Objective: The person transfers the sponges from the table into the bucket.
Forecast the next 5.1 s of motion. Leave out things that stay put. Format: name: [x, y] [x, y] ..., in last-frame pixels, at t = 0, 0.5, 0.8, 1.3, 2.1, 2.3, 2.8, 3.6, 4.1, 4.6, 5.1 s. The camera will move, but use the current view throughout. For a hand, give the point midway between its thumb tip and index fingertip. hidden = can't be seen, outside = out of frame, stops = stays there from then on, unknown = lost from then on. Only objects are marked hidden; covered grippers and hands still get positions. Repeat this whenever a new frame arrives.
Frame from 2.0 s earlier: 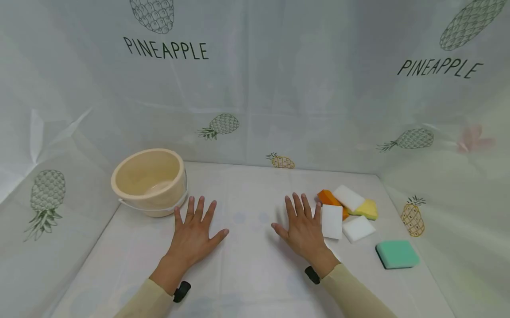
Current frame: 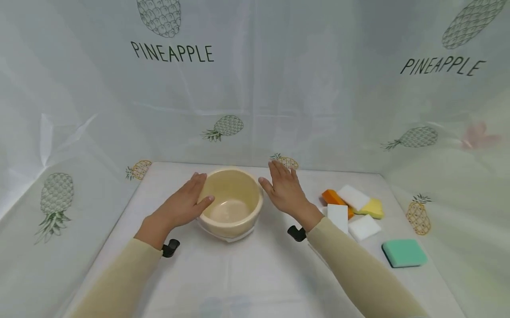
beige plastic bucket: [229, 203] [263, 222] stops
white rectangular sponge: [335, 249] [335, 249] [335, 249] [335, 249] [335, 249] [331, 248] [332, 210] [269, 205] [262, 210] [261, 212] [260, 228]
left hand: [207, 186] [241, 199] [237, 208] unknown
right hand: [266, 171] [285, 194] [290, 197] [302, 200] [340, 262] [340, 264] [343, 219] [277, 210] [270, 213] stops

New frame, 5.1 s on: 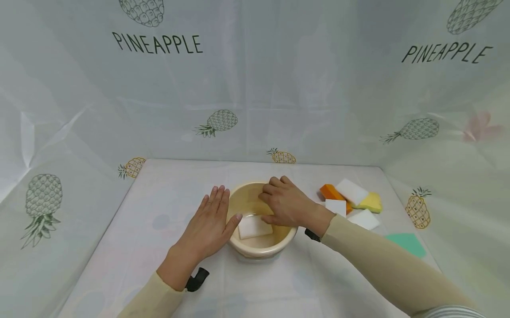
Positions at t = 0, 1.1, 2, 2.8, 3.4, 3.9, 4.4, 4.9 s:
white rectangular sponge: [335, 209] [335, 209] [331, 215] [328, 209] [319, 203] [315, 199] [312, 195] [298, 178]
right hand: [263, 208] [343, 217] [339, 226] [344, 215] [336, 207] [331, 204] [330, 197] [315, 181]

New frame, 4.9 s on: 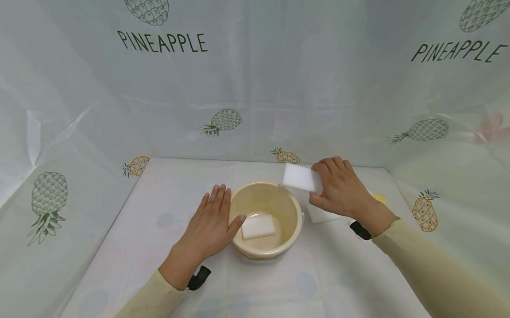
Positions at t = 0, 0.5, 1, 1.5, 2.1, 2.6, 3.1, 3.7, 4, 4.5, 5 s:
white rectangular sponge: [302, 178] [268, 196] [259, 207] [259, 226] stops
white rectangular sponge: [320, 216] [320, 216] [320, 216] [320, 216] [320, 216] [320, 216] [326, 214] [333, 219] [328, 219] [322, 202] [317, 192]
right hand: [319, 182] [282, 196] [271, 208] [271, 208] [307, 183] [336, 213] [335, 214] [340, 211] [338, 217] [335, 205] [330, 195]

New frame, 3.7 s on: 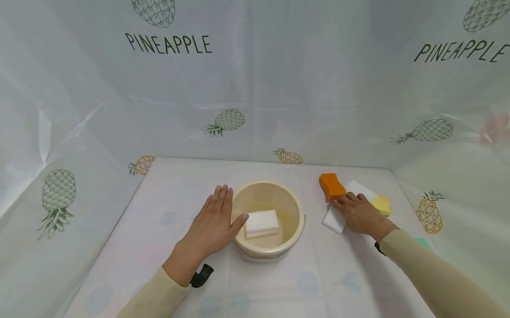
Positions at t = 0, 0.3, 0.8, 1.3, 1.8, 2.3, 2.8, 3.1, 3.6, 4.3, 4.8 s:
white rectangular sponge: [335, 218] [330, 219] [325, 201] [320, 192] [303, 176] [271, 195] [262, 204] [262, 206] [263, 218] stops
right hand: [342, 211] [340, 217] [338, 205] [333, 195] [316, 179] [281, 196] [271, 205] [269, 206] [269, 206] [294, 185] [343, 180]

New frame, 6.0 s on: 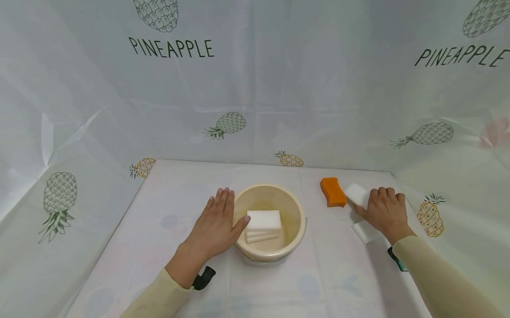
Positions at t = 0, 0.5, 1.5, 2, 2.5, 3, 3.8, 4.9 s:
white rectangular sponge: [360, 196] [360, 189] [315, 177] [282, 192] [269, 203] [266, 205] [264, 216] [264, 216]
right hand: [373, 208] [376, 201] [332, 182] [297, 193] [282, 204] [278, 205] [280, 203] [359, 201]

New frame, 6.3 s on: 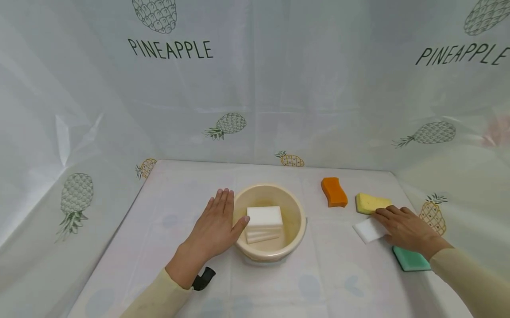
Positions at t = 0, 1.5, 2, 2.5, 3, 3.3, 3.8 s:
white rectangular sponge: [371, 229] [334, 185] [294, 184] [271, 197] [268, 203] stops
right hand: [385, 229] [349, 188] [310, 186] [283, 200] [277, 205] stops

